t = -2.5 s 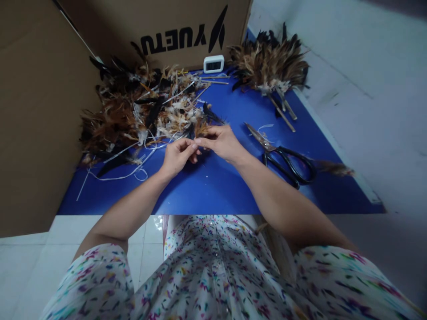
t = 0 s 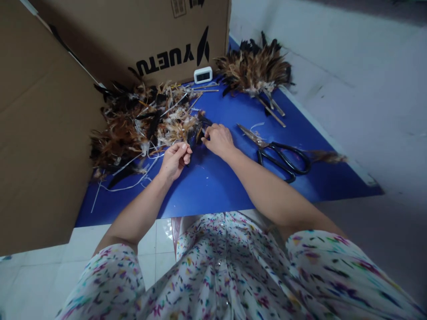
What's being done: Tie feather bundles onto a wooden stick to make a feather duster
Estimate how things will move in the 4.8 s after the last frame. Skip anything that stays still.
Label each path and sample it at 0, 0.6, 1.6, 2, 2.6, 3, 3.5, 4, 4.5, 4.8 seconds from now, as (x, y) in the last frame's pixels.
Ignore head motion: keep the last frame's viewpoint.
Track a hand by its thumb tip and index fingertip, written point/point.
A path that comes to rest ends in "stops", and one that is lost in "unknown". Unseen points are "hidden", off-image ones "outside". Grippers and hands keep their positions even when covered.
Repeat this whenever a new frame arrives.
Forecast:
small bunch of brown feathers: (180, 135) (180, 135) (187, 135) (184, 135) (177, 132) (186, 136) (189, 135) (189, 136) (192, 138) (194, 137)
small brown feather: hidden (204, 135) (202, 140) (199, 141) (205, 135) (202, 139) (194, 141) (193, 139) hidden hidden
right hand: (204, 138)/(205, 137) (209, 135)/(209, 135) (202, 142)/(209, 144) (204, 139)/(210, 142) (207, 137)/(212, 139) (205, 138)/(211, 141) (194, 147)/(194, 142) (192, 143)/(196, 143) (191, 145)/(196, 145) (190, 147)/(195, 147)

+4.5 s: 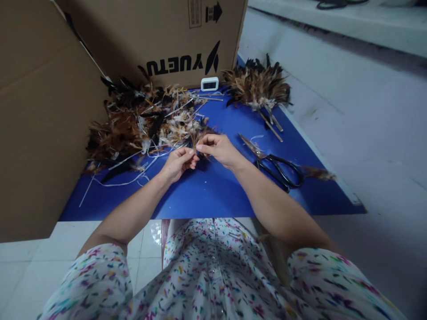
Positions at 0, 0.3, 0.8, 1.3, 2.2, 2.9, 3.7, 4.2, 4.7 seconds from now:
small bunch of brown feathers: (195, 140) (197, 140) (197, 139) (196, 143) (196, 142) (208, 154) (177, 134) (183, 135) (195, 139)
narrow black feather: hidden hidden hidden (262, 102) (276, 103) (184, 101) hidden hidden hidden
left hand: (197, 151)/(193, 156) (197, 152)/(194, 156) (197, 151)/(193, 155) (198, 151)/(196, 157) (198, 151)/(196, 158) (203, 162)/(202, 168) (184, 137)/(181, 146) (190, 142)/(186, 149) (196, 147)/(192, 152)
right hand: (194, 147)/(198, 148) (193, 149)/(198, 149) (193, 149)/(196, 149) (261, 103)/(256, 104) (260, 88)/(263, 89) (186, 115)/(183, 119) (206, 157)/(208, 161) (202, 151)/(210, 152) (203, 155)/(207, 150)

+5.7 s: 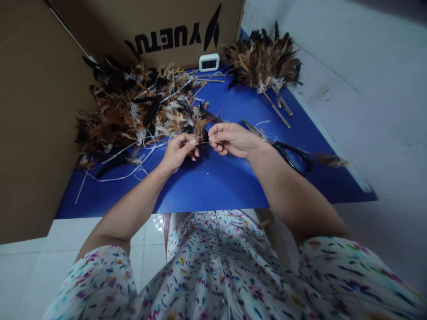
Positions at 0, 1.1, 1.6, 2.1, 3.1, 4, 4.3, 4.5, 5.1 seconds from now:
small bunch of brown feathers: (199, 129) (195, 128) (200, 133) (200, 133) (204, 129) (206, 130) (201, 131) (179, 121) (174, 118)
left hand: (200, 142)/(194, 145) (197, 139)/(194, 144) (203, 143)/(198, 148) (201, 143)/(200, 148) (204, 144)/(199, 149) (203, 142)/(204, 150) (201, 141)/(200, 146) (187, 130)/(187, 134) (180, 126)/(180, 131)
right hand: (210, 141)/(211, 136) (204, 137)/(210, 128) (202, 134)/(212, 124) (199, 136)/(209, 127) (193, 138)/(203, 144) (197, 141)/(200, 143) (198, 135)/(203, 138) (207, 134)/(206, 134) (199, 144)/(199, 146)

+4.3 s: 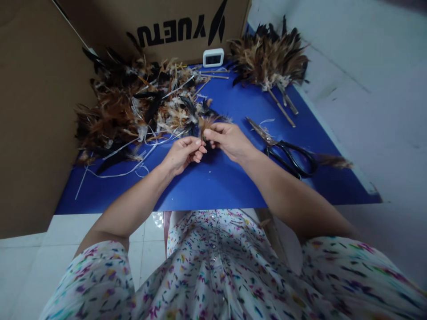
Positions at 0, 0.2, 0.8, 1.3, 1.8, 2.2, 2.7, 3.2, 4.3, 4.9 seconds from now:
small bunch of brown feathers: (204, 128) (182, 117) (177, 114) (187, 117) (202, 124) (197, 123) (198, 124) (200, 126) (201, 127) (162, 106)
left hand: (203, 139)/(202, 143) (190, 127)/(189, 131) (183, 123)/(182, 127) (193, 128)/(191, 133) (202, 136)/(199, 141) (200, 134)/(197, 140) (201, 136)/(199, 141) (203, 138)/(201, 144) (203, 141)/(202, 144) (171, 114)/(170, 119)
right hand: (201, 132)/(206, 135) (210, 131)/(209, 131) (202, 142)/(201, 143) (209, 138)/(209, 141) (201, 144)/(206, 140) (202, 138)/(209, 131) (205, 132)/(212, 123) (203, 136)/(210, 124) (206, 131)/(213, 120) (199, 147)/(188, 147)

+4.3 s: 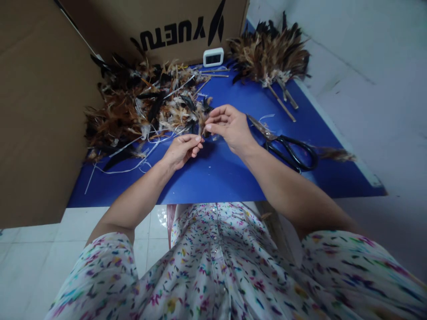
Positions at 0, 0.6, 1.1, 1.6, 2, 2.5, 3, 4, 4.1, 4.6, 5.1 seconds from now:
small bunch of brown feathers: (201, 124) (163, 105) (163, 105) (169, 107) (171, 108) (183, 115) (198, 122) stops
glossy black feather: (193, 143) (193, 143) (198, 141) (204, 138) (206, 140) stops
brown feather with white down: hidden hidden hidden hidden (191, 133) (197, 127) (204, 129) hidden hidden hidden hidden
left hand: (203, 137)/(202, 140) (172, 112)/(171, 117) (171, 113)/(172, 117) (176, 115)/(176, 120) (177, 115)/(176, 120) (189, 124)/(186, 129) (200, 135)/(195, 139) (200, 136)/(197, 140) stops
right hand: (205, 127)/(211, 116) (199, 144)/(189, 144) (190, 138)/(190, 137) (203, 142)/(206, 145) (194, 140)/(193, 140) (201, 123)/(208, 128) (206, 112)/(214, 119) (198, 130)/(204, 130) (198, 127)/(204, 126) (199, 129)/(201, 127) (198, 131)/(199, 129)

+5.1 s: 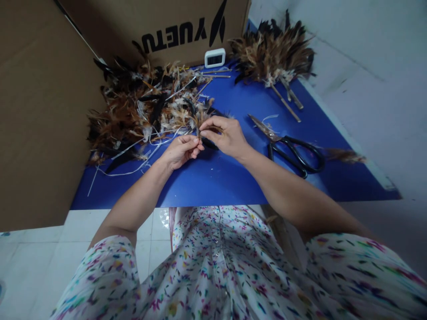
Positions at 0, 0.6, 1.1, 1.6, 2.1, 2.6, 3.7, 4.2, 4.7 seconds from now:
small bunch of brown feathers: (199, 124) (205, 123) (205, 123) (207, 121) (207, 122) (207, 122) (174, 111) (176, 112) (179, 114)
left hand: (203, 138)/(199, 143) (202, 135)/(200, 141) (203, 134)/(200, 143) (205, 139)/(203, 145) (205, 141)/(203, 146) (206, 141)/(203, 146) (181, 120)/(180, 125) (181, 121)/(181, 126) (184, 123)/(184, 129)
right hand: (199, 133)/(201, 131) (193, 136)/(201, 138) (193, 139)/(198, 137) (195, 133)/(205, 139) (195, 135)/(205, 141) (196, 136)/(204, 141) (220, 132)/(216, 130) (218, 102)/(215, 102) (215, 103)/(218, 99)

